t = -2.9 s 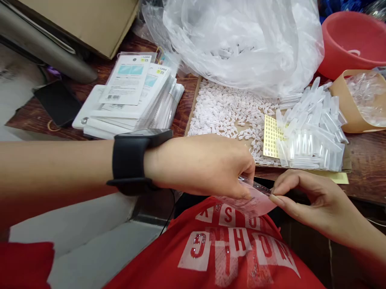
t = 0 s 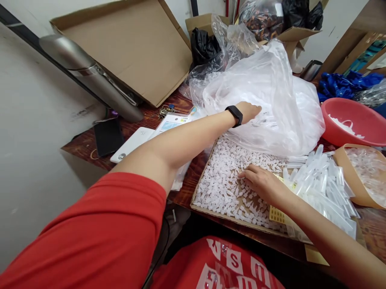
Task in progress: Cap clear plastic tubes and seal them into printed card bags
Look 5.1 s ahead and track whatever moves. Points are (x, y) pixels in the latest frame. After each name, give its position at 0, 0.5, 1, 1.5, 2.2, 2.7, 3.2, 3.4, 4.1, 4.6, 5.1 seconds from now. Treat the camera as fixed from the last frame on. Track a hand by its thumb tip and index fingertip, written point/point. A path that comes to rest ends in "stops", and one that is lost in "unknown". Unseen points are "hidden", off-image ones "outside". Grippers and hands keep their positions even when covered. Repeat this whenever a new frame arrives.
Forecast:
clear plastic tube: hidden (247, 167) (269, 221) (274, 234) (285, 185) (269, 174) (254, 163) (234, 177) (231, 205) (246, 218) (256, 212)
clear plastic tube: hidden hidden hidden hidden hidden hidden (259, 159) (241, 182) (239, 202) (251, 214) (263, 210)
left hand: (254, 116)/(257, 113) (257, 162)/(257, 164) (269, 228)/(272, 227) (275, 245)/(279, 242) (293, 202)/(284, 189) (284, 175)/(279, 167) (266, 170)/(262, 177) (252, 185)/(257, 180) (244, 210)/(249, 207) (252, 221)/(260, 213) (273, 216)/(265, 214)
right hand: (249, 178)/(239, 177) (273, 189)/(270, 182) (286, 228)/(290, 229) (288, 247)/(289, 241) (319, 225)/(321, 214) (296, 222)/(295, 211) (250, 205)/(242, 197) (247, 205)/(243, 204) (261, 197)/(260, 184) (268, 222)/(268, 222) (342, 195)/(342, 183)

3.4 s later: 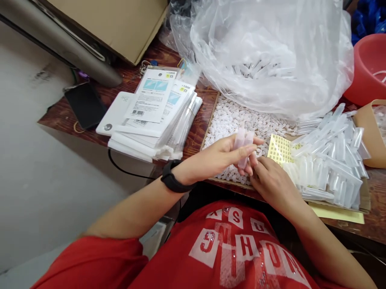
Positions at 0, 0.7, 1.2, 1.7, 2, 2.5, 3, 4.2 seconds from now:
clear plastic tube: (239, 143) (236, 171) (253, 183) (263, 177) (270, 184) (272, 186) (274, 189) (274, 200)
clear plastic tube: (247, 148) (245, 169) (258, 180) (271, 175) (276, 181) (279, 184) hidden hidden
left hand: (261, 150)/(265, 146) (252, 176)/(256, 173) (260, 186)/(269, 179) (283, 181)/(272, 179) (292, 190)/(272, 196) (290, 195)/(272, 196) (289, 206)/(268, 197) (274, 206)/(266, 207)
right hand: (252, 172)/(248, 171) (270, 163)/(270, 149) (276, 187)/(280, 187) (363, 157)/(365, 146) outside (377, 111)/(375, 109) (304, 200)/(295, 189) (282, 205)/(285, 200)

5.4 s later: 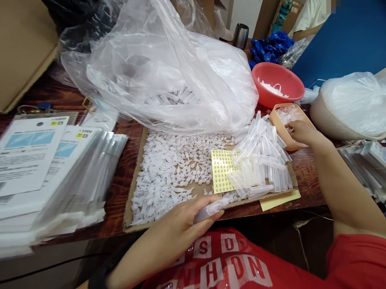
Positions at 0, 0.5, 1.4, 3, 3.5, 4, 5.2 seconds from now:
clear plastic tube: (207, 212) (211, 209) (210, 235) (160, 192) (198, 187) (195, 194) (160, 254)
clear plastic tube: (217, 205) (220, 202) (218, 219) (168, 183) (201, 177) (196, 184) (161, 235)
printed card bag: (24, 155) (24, 155) (24, 155) (24, 155) (24, 155) hidden (161, 172)
left hand: (220, 210)/(223, 203) (227, 211)/(225, 212) (203, 220)/(220, 209) (158, 174)/(181, 183) outside unknown
right hand: (285, 132)/(284, 130) (271, 155)/(266, 141) (231, 218)/(218, 207) (186, 202)/(189, 176) (206, 190)/(211, 180) (203, 195)/(208, 184) (183, 229)/(178, 217)

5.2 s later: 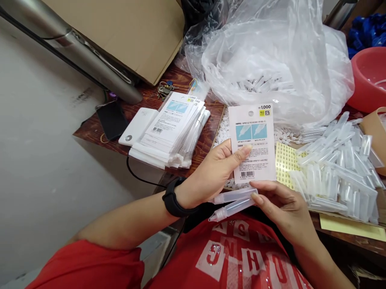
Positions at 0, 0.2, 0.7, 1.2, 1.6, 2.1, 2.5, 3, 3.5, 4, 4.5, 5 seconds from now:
clear plastic tube: (234, 208) (232, 209) (235, 209) (279, 184) hidden hidden hidden hidden hidden hidden hidden hidden
clear plastic tube: (235, 195) (233, 197) (236, 197) (289, 178) hidden hidden hidden hidden hidden hidden hidden hidden
printed card bag: (252, 144) (248, 141) (243, 136) (235, 139) (246, 147) (256, 156) (265, 160) (238, 139) (269, 163) (273, 159) (275, 159) (269, 152)
white adhesive backing strip: hidden hidden hidden hidden hidden hidden hidden hidden (266, 212) (269, 211) (277, 218) (287, 227)
left hand: (256, 145)/(266, 140) (251, 142)/(260, 136) (245, 141)/(252, 134) (234, 141)/(231, 123) (249, 152)/(248, 140) (262, 161)/(264, 155) (269, 167)/(272, 167) (249, 149)/(252, 146) (267, 178)/(268, 158) (264, 178)/(264, 151) (272, 177)/(279, 160) (265, 172)/(272, 160)
right hand: (252, 199)/(250, 187) (249, 203)/(247, 193) (256, 201)/(255, 193) (292, 195)/(305, 189) (272, 194)/(280, 180) (275, 187)/(281, 180) (274, 182)/(278, 174) (266, 193)/(269, 179) (282, 194)/(284, 182) (287, 193)/(282, 183) (265, 200)/(264, 198) (297, 235)/(300, 242)

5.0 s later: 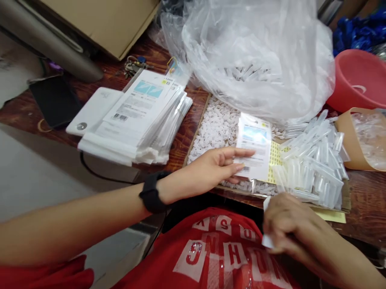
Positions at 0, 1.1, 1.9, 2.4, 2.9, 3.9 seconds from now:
printed card bag: (253, 148) (254, 148) (247, 174) (241, 177) stops
left hand: (248, 168)/(255, 156) (254, 168)/(254, 157) (240, 196)/(251, 176) (233, 204)/(248, 183) (230, 213)/(246, 184) (232, 206)/(246, 184)
right hand: (277, 233)/(279, 239) (284, 185)/(271, 176) (274, 204)/(268, 202) (238, 210)/(237, 210) (237, 201)/(239, 202) (236, 197)/(237, 200)

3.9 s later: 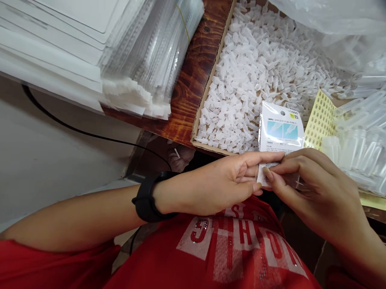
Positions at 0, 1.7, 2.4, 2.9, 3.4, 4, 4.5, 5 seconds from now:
printed card bag: (280, 144) (292, 241) (297, 233) (293, 220) (287, 246) (267, 236) (273, 226) (276, 225)
left hand: (270, 185)/(286, 157) (362, 275)/(382, 245) (376, 242)/(373, 233) (328, 230)/(320, 216) (303, 254)/(286, 246) (299, 231)/(277, 239) unknown
right hand: (273, 174)/(276, 178) (341, 285)/(326, 272) (333, 241)/(323, 247) (342, 236)/(330, 237) (316, 253)/(315, 247) (313, 235)/(312, 227) (306, 225)/(306, 222) (307, 220)/(309, 221)

